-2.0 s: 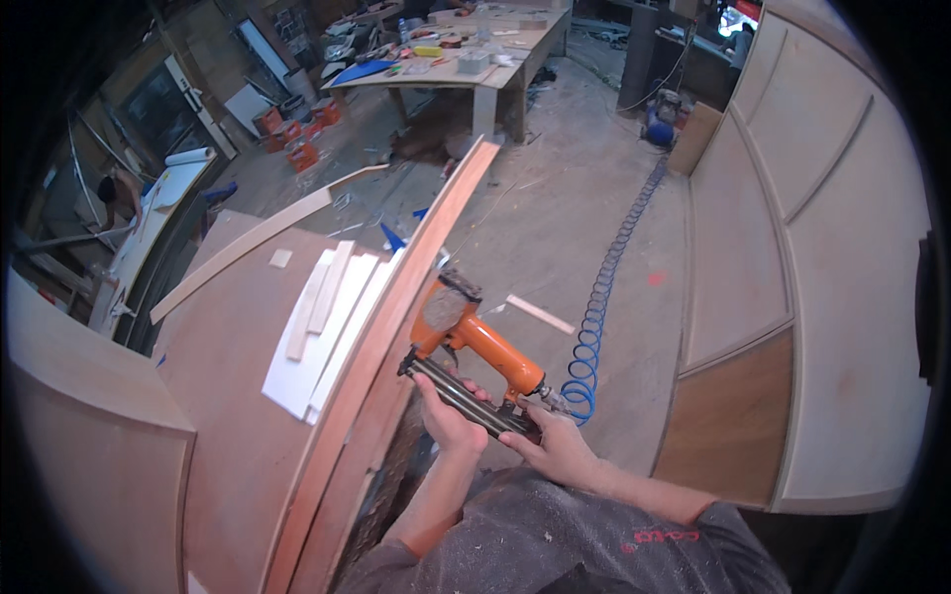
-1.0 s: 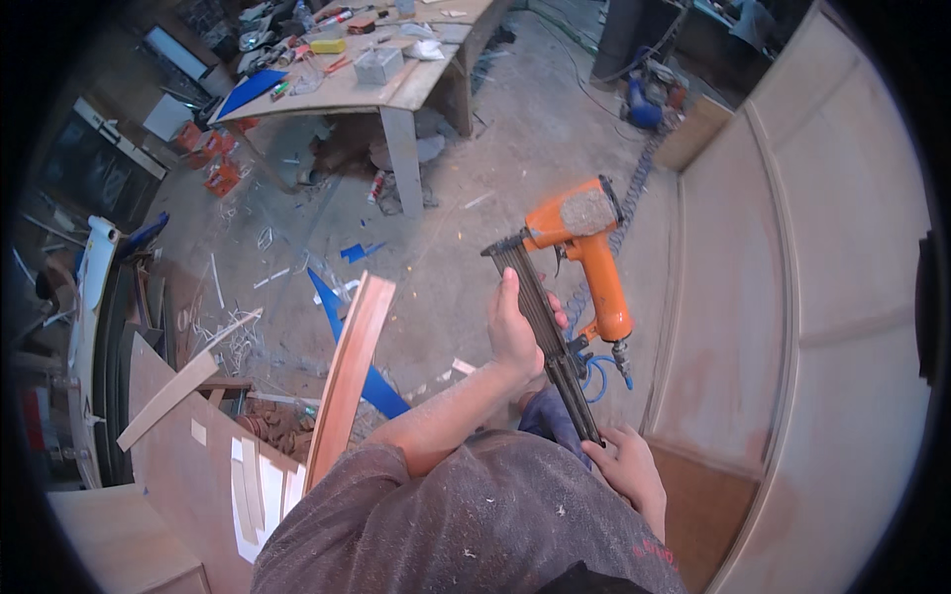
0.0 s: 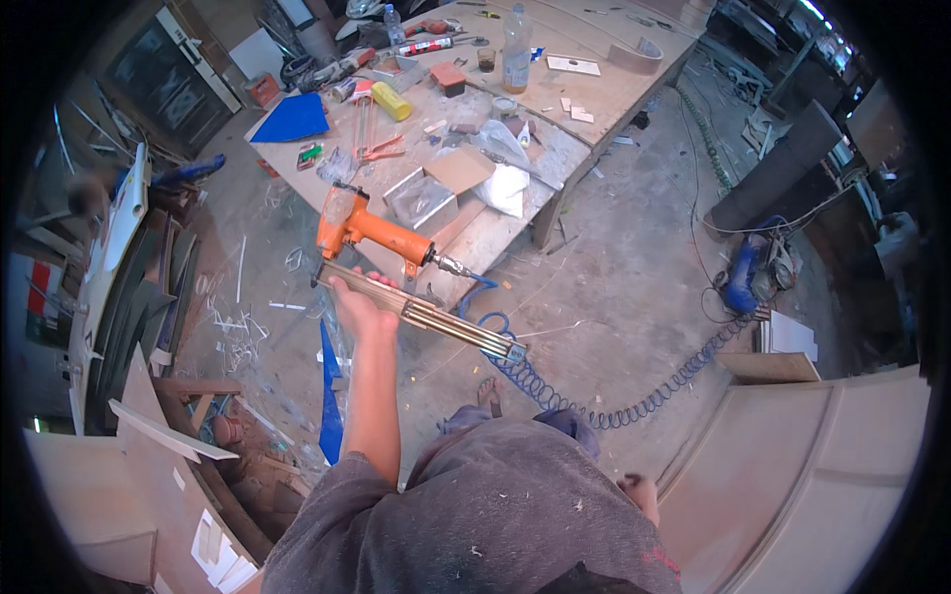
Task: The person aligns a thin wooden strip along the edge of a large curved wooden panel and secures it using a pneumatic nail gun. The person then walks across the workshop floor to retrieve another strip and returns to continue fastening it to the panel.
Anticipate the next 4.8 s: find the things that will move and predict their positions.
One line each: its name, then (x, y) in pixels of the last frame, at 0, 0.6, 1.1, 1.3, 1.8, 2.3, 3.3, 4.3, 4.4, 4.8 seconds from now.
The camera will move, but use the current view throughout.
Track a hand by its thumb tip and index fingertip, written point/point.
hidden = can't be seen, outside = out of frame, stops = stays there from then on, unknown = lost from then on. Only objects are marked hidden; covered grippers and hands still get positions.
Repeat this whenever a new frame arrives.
orange pneumatic nail gun: (379, 260) (434, 137) (419, 167) (440, 146) (440, 146) hidden hidden hidden hidden hidden
left hand: (329, 280)/(356, 271) (376, 148)/(398, 152) (378, 171)/(385, 172) (376, 146)/(372, 150) (570, 129)/(568, 131) (671, 114)/(670, 117) (709, 68)/(708, 66) (729, 52)/(727, 52) (722, 59)/(719, 59) (704, 72)/(702, 73)
right hand: (617, 482)/(627, 476) (703, 391)/(702, 389) (683, 374)/(684, 374) (671, 382)/(672, 382) (699, 280)/(699, 283) (728, 242)/(728, 245) (735, 185)/(734, 190) (747, 142)/(746, 147) (753, 137)/(753, 142) (781, 90)/(781, 93)

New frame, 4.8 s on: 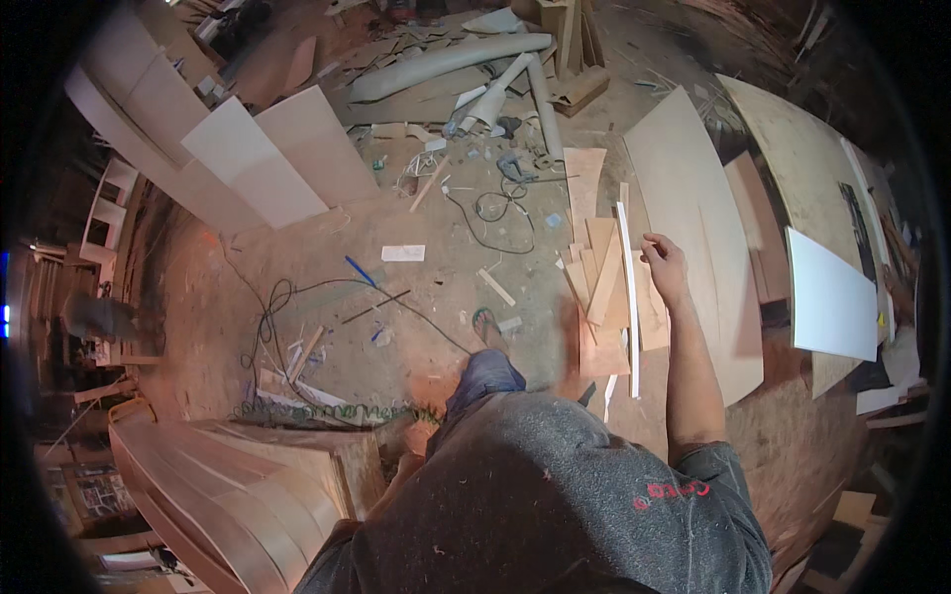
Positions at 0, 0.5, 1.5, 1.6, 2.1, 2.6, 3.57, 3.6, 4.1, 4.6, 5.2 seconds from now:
left hand: (432, 452)/(430, 453) (398, 207)/(400, 213) (397, 125)/(399, 130) (397, 106)/(398, 112) (433, 117)/(431, 126) (468, 88)/(467, 96) (512, 155)/(513, 163) (509, 161)/(509, 168) (496, 203)/(501, 205) (519, 215)/(521, 213) (582, 348)/(583, 343)
right hand: (646, 251)/(646, 245) (604, 366)/(605, 372) (568, 169)/(572, 173) (573, 166)/(575, 168) (550, 18)/(554, 21) (555, 14)/(561, 17) (427, 54)/(424, 57) (419, 56)/(416, 59) (378, 163)/(376, 166) (312, 271)/(309, 273) (383, 384)/(374, 377)

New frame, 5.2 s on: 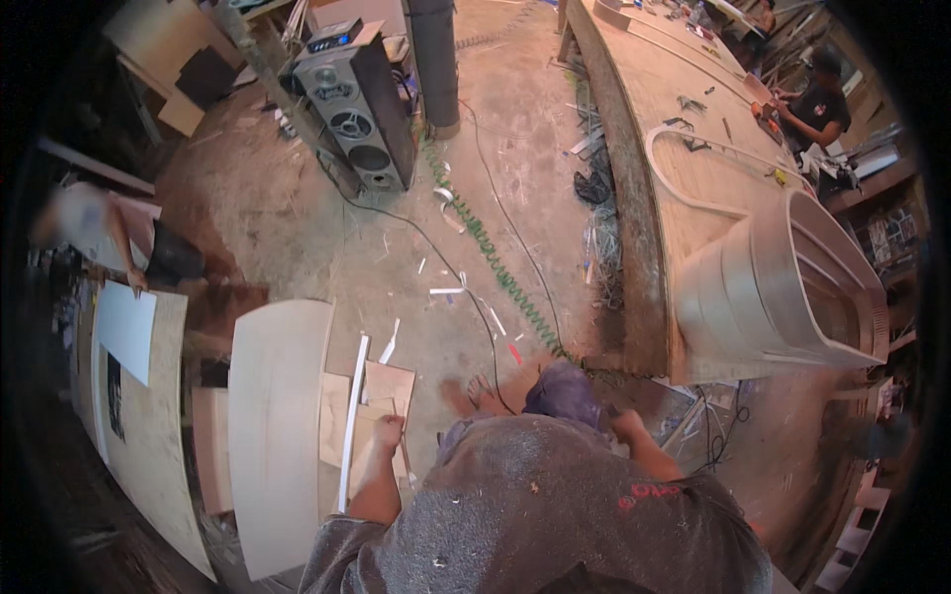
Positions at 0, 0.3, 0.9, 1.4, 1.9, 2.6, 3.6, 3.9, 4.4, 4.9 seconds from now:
silver strip of nails: hidden hidden (569, 102) (566, 60) (563, 34) hidden hidden outside hidden hidden
left hand: (404, 419)/(403, 422) (398, 301)/(397, 304) (449, 226)/(447, 233) (468, 84)/(464, 90) (461, 58)/(461, 71) (445, 15)/(444, 19) outside outside outside outside
right hand: (605, 420)/(613, 425) (608, 398)/(616, 404) (567, 107)/(570, 110) (581, 152)/(585, 162) (561, 33)/(564, 39) (546, 41)/(548, 46) outside outside outside outside

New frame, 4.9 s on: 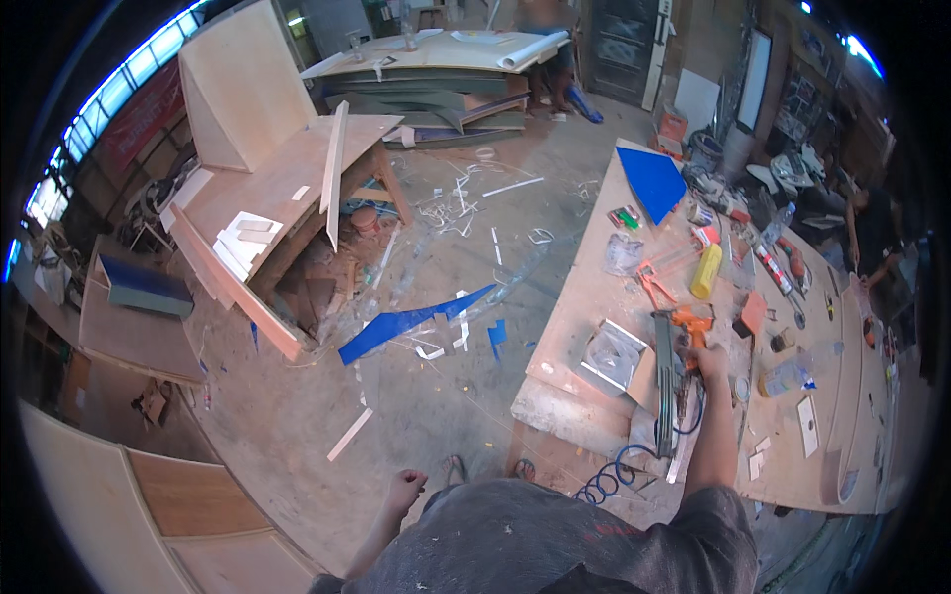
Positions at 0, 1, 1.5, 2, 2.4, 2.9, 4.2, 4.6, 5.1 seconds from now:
orange pneumatic nail gun: (682, 349) (507, 266) (426, 281) (422, 269) (424, 267) (431, 280) (442, 346) (390, 376) (348, 389)
silver strip of nails: hidden (580, 294) (471, 300) (387, 306) (384, 309) (392, 309) hidden hidden hidden
left hand: (426, 474)/(425, 480) (483, 338)/(504, 326) (384, 318)/(432, 313) (388, 329)/(422, 307) (387, 332)/(421, 306) (396, 335)/(433, 310) (413, 369)/(450, 373) (373, 398)/(407, 397) (344, 398)/(359, 404)
right hand: (692, 350)/(698, 352) (532, 312)/(566, 294) (466, 302)/(453, 289) (399, 320)/(400, 299) (394, 323)/(395, 310) (418, 340)/(411, 321) (477, 441)/(439, 389) (420, 469)/(383, 422) (366, 457)/(351, 425)

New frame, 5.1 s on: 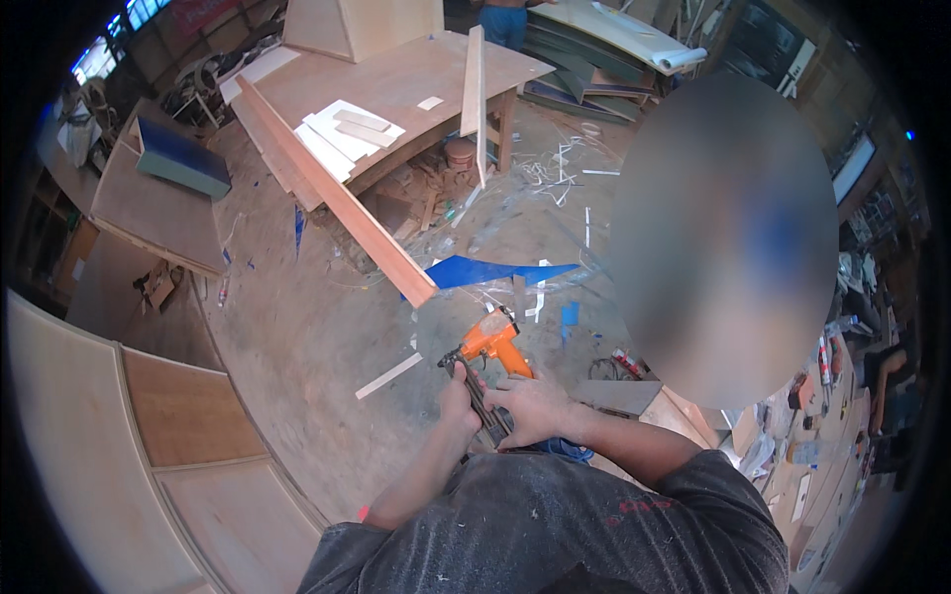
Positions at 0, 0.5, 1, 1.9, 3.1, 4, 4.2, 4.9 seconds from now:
orange pneumatic nail gun: (487, 361) (421, 402) (404, 423) (385, 393) (419, 388) (417, 365) (395, 340) (331, 298)
short pale curved plywood piece: (474, 95) (474, 95) (483, 97) (751, 323) (762, 342) stops
left hand: (456, 361)/(473, 372) (393, 398)/(407, 390) (382, 436)/(391, 433) (362, 383)/(371, 387) (384, 397)/(406, 404) (246, 404)/(252, 407) (240, 428)/(243, 436) (189, 282)/(189, 290)
right hand: (505, 449)/(491, 407) (489, 168)/(509, 163) (492, 168)/(491, 166) (694, 479)/(706, 457) (452, 411)/(463, 386) (401, 367)/(414, 367) (383, 354)/(395, 357) (316, 306)/(325, 313)

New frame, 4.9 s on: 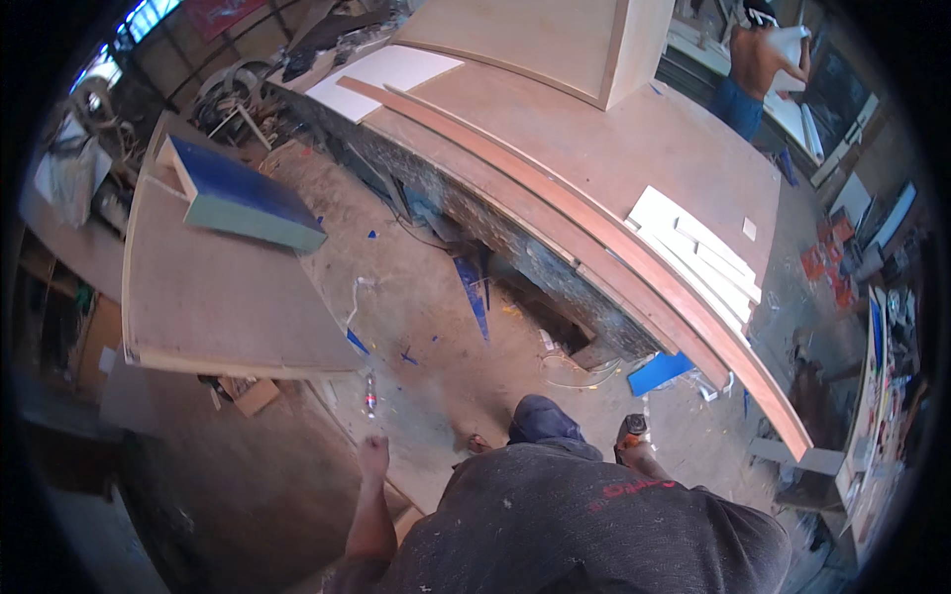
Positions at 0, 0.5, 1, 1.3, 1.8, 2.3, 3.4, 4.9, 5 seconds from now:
orange pneumatic nail gun: (635, 435) (595, 422) (548, 394) (503, 390) (534, 368) (574, 338) (589, 256) (569, 222) (569, 225)
long curved wooden panel with edge strip: (609, 235) (609, 235) (538, 275) (539, 287) (513, 310) (495, 321) (484, 319) stops
left hand: (383, 437)/(382, 445) (444, 200)/(435, 185) (488, 163)/(510, 151) (486, 169)/(498, 164) (469, 173)/(486, 166) (483, 186)/(502, 179) (525, 214)/(540, 204) stops
right hand: (618, 447)/(627, 450) (576, 424)/(584, 433) (544, 381)/(549, 396) (496, 377)/(499, 389) (522, 356)/(525, 372) (558, 330)/(558, 344) (568, 251)/(582, 258) (553, 219)/(565, 224) (552, 222)/(563, 227)

